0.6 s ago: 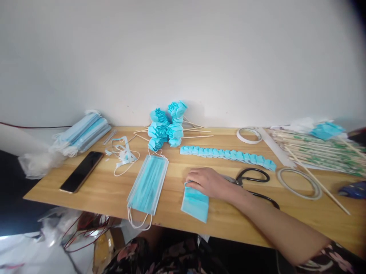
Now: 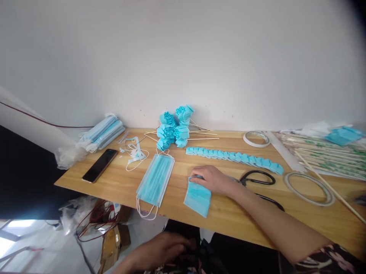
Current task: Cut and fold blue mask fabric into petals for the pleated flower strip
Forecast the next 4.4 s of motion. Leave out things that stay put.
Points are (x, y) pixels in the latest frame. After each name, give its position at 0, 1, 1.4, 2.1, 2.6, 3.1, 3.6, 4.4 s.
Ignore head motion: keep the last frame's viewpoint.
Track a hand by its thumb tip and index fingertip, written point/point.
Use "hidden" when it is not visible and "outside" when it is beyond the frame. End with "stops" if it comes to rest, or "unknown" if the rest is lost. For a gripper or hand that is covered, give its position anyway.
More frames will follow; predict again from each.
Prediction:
blue mask fabric piece: (198, 196) (202, 172) (208, 157) (208, 158) (198, 170) (197, 154) stops
right hand: (190, 179)/(192, 182) (203, 158)/(202, 160) (220, 144)/(219, 149) (220, 145)/(220, 147) (203, 158)/(200, 160) (198, 162)/(199, 165) (199, 162)/(203, 168) (200, 158)/(201, 161)

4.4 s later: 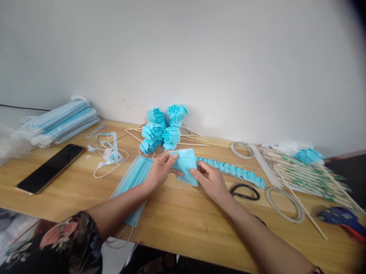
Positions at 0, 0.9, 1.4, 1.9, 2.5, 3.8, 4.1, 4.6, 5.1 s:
blue mask fabric piece: (186, 165) (192, 173) (202, 173) (203, 170) (202, 171) (204, 179) (205, 180) (203, 187) (196, 188)
left hand: (181, 154)/(181, 158) (189, 165)/(184, 172) (191, 175)/(178, 182) (191, 176)/(179, 180) (191, 180)/(178, 183) (197, 191)/(185, 194) (201, 195)/(193, 197) (201, 205)/(196, 209) (195, 176)/(194, 158)
right hand: (192, 169)/(192, 172) (198, 165)/(197, 164) (213, 157)/(212, 160) (217, 154)/(214, 156) (214, 155)/(213, 158) (212, 157)/(211, 160) (207, 159)/(206, 162) (201, 163)/(200, 166) (199, 168)/(196, 170)

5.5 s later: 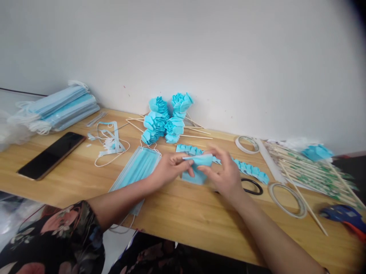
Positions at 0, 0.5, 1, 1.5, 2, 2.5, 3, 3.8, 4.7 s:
blue mask fabric piece: (197, 167) (195, 152) (193, 151) (190, 141) (202, 155) (199, 157) (202, 164) (202, 162) (200, 158)
left hand: (193, 163)/(192, 173) (186, 148)/(184, 162) (191, 139)/(194, 142) (186, 128)/(186, 134) (197, 141)/(197, 147) (197, 142)/(194, 150) (213, 153)/(204, 150) (212, 152)/(197, 155) (209, 147)/(201, 147)
right hand: (198, 164)/(202, 147) (192, 164)/(195, 167) (188, 165)/(189, 173) (196, 165)/(188, 164) (198, 158)/(201, 172) (206, 155)/(206, 167) (212, 152)/(211, 167) (223, 146)/(213, 160) (202, 158)/(209, 174)

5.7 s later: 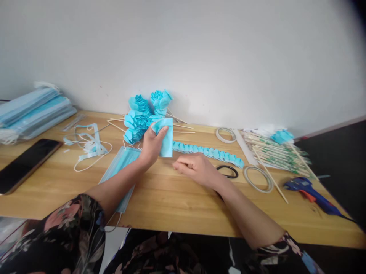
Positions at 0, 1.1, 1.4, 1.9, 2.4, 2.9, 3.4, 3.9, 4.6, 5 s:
blue mask fabric piece: (165, 137) (156, 129) (153, 125) (154, 126) (158, 129) (162, 132) (163, 131) (162, 131) (161, 131) (164, 134)
black-handled scissors: (220, 177) (197, 173) (186, 167) (181, 173) (181, 171) (182, 170) (184, 171) (183, 172) (180, 175) (183, 172)
left hand: (167, 127)/(166, 125) (156, 116)/(160, 120) (150, 111)/(154, 113) (148, 112)/(151, 110) (154, 115)/(156, 115) (158, 120)/(161, 122) (157, 119)/(161, 118) (157, 117)/(160, 118) (157, 117)/(160, 120) (160, 121)/(164, 122)
right hand: (173, 165)/(178, 174) (195, 166)/(181, 163) (187, 159)/(171, 165) (180, 167)/(167, 170) (181, 165)/(168, 167) (185, 162)/(170, 166) (187, 162)/(172, 167) (183, 163)/(171, 168) (187, 166)/(166, 163) (187, 164)/(169, 153)

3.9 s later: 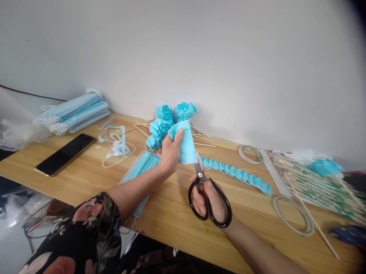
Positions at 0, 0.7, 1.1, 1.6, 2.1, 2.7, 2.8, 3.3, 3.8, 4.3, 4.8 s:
blue mask fabric piece: (186, 142) (185, 141) (187, 145) (191, 149) (192, 149) (191, 148) (191, 148) (191, 149) (193, 151) stops
left hand: (184, 128)/(185, 129) (184, 128)/(184, 131) (186, 132)/(188, 133) (189, 136)/(190, 138) (189, 135)/(191, 136) (189, 135)/(190, 137) (189, 135)/(189, 136) (189, 135)/(189, 136) (193, 139)/(192, 141) (194, 139)/(193, 142) (196, 141)/(196, 142)
right hand: (206, 179)/(190, 181) (211, 183)/(187, 175) (210, 181)/(190, 165) (213, 175)/(189, 177) (217, 175)/(192, 170) (212, 176)/(195, 163) (211, 177)/(195, 164) (224, 178)/(189, 167) (222, 174)/(193, 163) (223, 173)/(192, 170) (221, 173)/(194, 173)

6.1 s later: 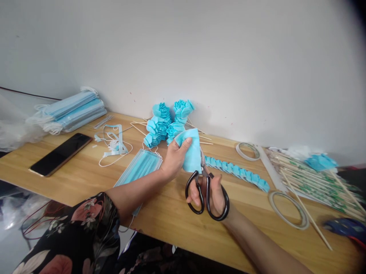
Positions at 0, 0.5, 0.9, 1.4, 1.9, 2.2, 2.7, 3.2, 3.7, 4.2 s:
right hand: (222, 174)/(187, 171) (220, 171)/(191, 169) (219, 169)/(193, 165) (219, 169)/(194, 166) (218, 167)/(195, 174) (217, 168)/(193, 174) (216, 169)/(194, 180) (218, 167)/(195, 172) (218, 167)/(197, 173) (217, 167)/(195, 160)

